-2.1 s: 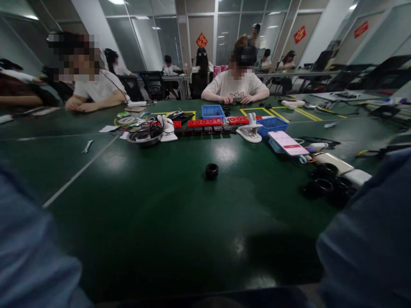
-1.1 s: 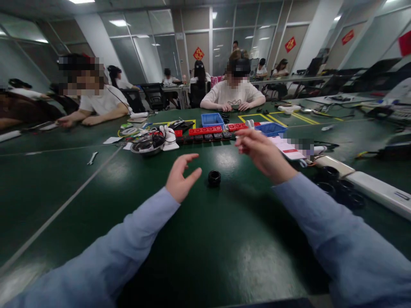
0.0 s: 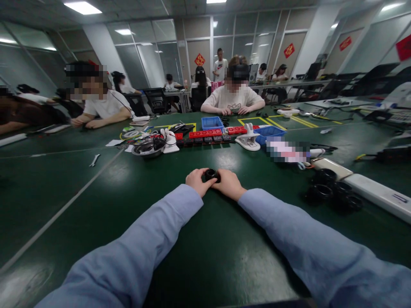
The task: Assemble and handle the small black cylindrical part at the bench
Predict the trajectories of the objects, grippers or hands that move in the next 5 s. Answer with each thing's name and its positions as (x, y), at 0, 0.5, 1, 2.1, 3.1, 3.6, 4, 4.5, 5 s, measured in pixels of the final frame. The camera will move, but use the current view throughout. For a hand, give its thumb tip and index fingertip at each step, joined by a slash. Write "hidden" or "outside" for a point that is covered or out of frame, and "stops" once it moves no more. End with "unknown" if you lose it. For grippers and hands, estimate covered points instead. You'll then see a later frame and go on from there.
right hand: (212, 184)/(217, 179) (216, 191)/(211, 182) (219, 190)/(215, 184) unknown

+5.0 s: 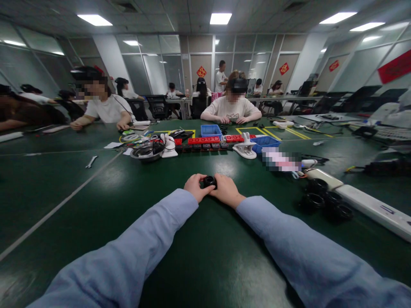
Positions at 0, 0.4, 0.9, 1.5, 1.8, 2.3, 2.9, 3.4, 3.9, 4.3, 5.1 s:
left hand: (213, 187)/(207, 178) (212, 196)/(211, 185) (212, 197)/(211, 185) (214, 191)/(209, 181) (217, 185)/(210, 177) (215, 193)/(214, 184) stops
right hand: (209, 190)/(214, 182) (216, 201)/(207, 189) (216, 200)/(208, 191) (212, 195)/(215, 188) (213, 187)/(217, 179) (216, 199)/(211, 188) (213, 198)/(213, 188) (210, 195)/(209, 184) (213, 198)/(208, 188) (213, 198)/(209, 188) (213, 197)/(209, 183)

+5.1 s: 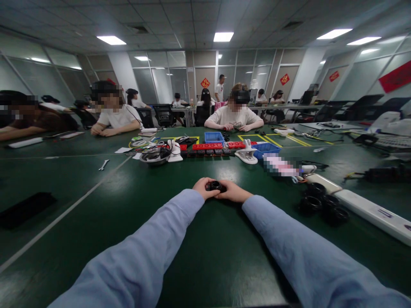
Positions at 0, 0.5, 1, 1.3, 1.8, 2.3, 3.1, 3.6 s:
right hand: (215, 198)/(212, 185) (217, 197)/(212, 188) (218, 197)/(213, 188) (214, 192)/(218, 186) (218, 199)/(214, 191) (218, 199)/(213, 191) (219, 189)/(214, 179) (216, 186)/(217, 173)

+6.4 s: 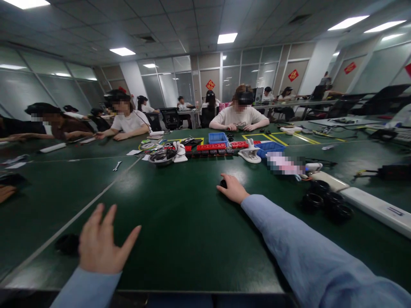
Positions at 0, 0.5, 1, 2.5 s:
black cylindrical lens barrel: (223, 183) (225, 187) (166, 206) hidden
right hand: (218, 187)/(221, 175) (229, 175)/(226, 175) (223, 179)/(222, 180) (222, 186)/(222, 184)

